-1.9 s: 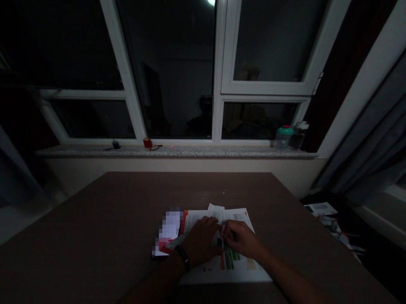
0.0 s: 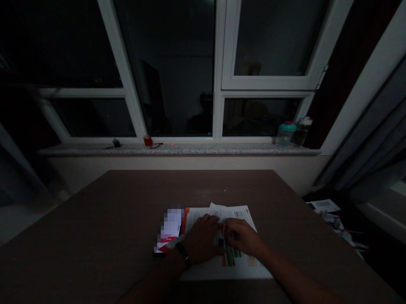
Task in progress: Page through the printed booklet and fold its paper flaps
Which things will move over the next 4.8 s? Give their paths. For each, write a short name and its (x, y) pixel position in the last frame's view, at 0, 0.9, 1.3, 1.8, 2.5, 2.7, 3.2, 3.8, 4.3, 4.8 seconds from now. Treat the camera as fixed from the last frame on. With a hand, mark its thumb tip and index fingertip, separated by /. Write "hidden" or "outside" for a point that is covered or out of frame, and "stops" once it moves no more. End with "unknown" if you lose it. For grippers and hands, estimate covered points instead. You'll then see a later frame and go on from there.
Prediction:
folded printed paper sheet with red border: (201, 239) (201, 241) (201, 242) (200, 244) (200, 244) (201, 244) (198, 247) (196, 248) (197, 248) (193, 252)
left hand: (225, 254)/(225, 231) (222, 247)/(223, 230) (222, 249)/(226, 225) (222, 249)/(226, 226) (223, 250)/(225, 228) (223, 251)/(224, 228) (224, 251)/(226, 232) (222, 249)/(222, 234) (222, 249)/(223, 233) (221, 245)/(226, 238)
right hand: (230, 236)/(228, 238) (229, 233)/(227, 233) (230, 225)/(229, 228) (229, 224)/(229, 229) (230, 227)/(229, 231) (230, 234)/(228, 237) (231, 224)/(231, 226) (230, 226)/(229, 232) (231, 224)/(230, 229) (230, 229)/(228, 231)

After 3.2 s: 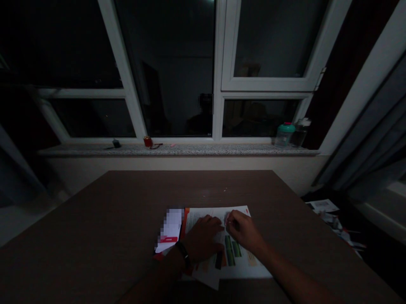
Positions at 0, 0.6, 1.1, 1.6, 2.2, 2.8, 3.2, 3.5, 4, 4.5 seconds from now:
left hand: (224, 252)/(226, 232) (223, 250)/(222, 234) (222, 250)/(223, 233) (221, 245)/(226, 238) stops
right hand: (231, 224)/(231, 226) (230, 227)/(229, 233) (231, 225)/(230, 229) (230, 229)/(228, 231) (230, 228)/(229, 233) (231, 225)/(231, 228) (230, 223)/(230, 229) (231, 224)/(229, 228) (231, 226)/(229, 231) (230, 232)/(229, 237)

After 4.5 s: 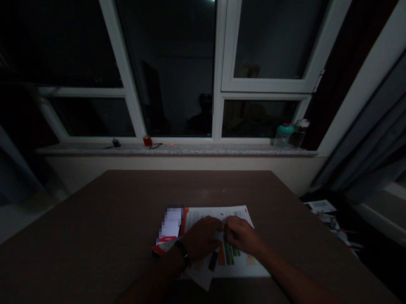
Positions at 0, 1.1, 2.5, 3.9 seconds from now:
left hand: (219, 245)/(224, 234) (220, 252)/(224, 230) (216, 242)/(223, 234) (216, 244)/(225, 225)

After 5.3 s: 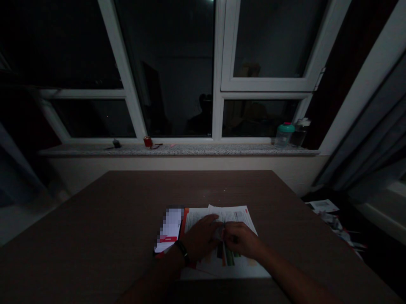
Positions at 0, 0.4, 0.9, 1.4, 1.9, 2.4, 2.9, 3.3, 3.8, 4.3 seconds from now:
folded printed paper sheet with red border: (200, 242) (201, 237) (202, 237) (201, 237) (201, 232) (201, 231) stops
right hand: (229, 240)/(229, 244) (229, 231)/(229, 235) (229, 232)/(228, 235) (229, 230)/(227, 233) (229, 227)/(229, 231) (229, 232)/(229, 235) (228, 234)/(229, 240) (229, 244)/(230, 248) (231, 250)/(233, 252) (230, 234)/(228, 236)

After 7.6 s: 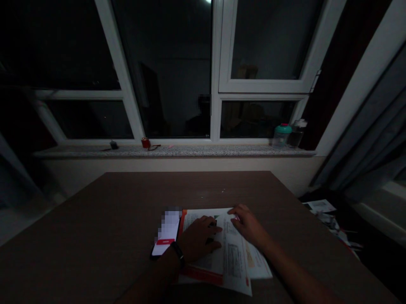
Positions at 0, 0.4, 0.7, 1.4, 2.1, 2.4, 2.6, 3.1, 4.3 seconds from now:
folded printed paper sheet with red border: (214, 254) (217, 261) (220, 263) (216, 267) stops
left hand: (219, 248)/(223, 232) (221, 254)/(225, 237) (220, 247)/(222, 232) (214, 247)/(222, 227) (213, 228)/(217, 221) (213, 223)/(216, 222) stops
right hand: (234, 220)/(229, 216) (227, 229)/(225, 220) (226, 234)/(224, 225) (226, 226)/(224, 219) (225, 222)/(222, 220) stops

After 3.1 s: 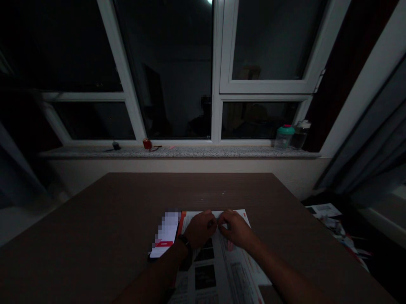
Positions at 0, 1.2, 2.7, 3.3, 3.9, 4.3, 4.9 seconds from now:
folded printed paper sheet with red border: (214, 269) (215, 269) (209, 254) (211, 250) stops
left hand: (214, 224)/(215, 228) (214, 224)/(215, 227) (207, 244)/(218, 231) (208, 238)/(216, 220) stops
right hand: (223, 226)/(220, 227) (223, 227)/(219, 225) (224, 233)/(219, 221) (220, 236)/(217, 215) stops

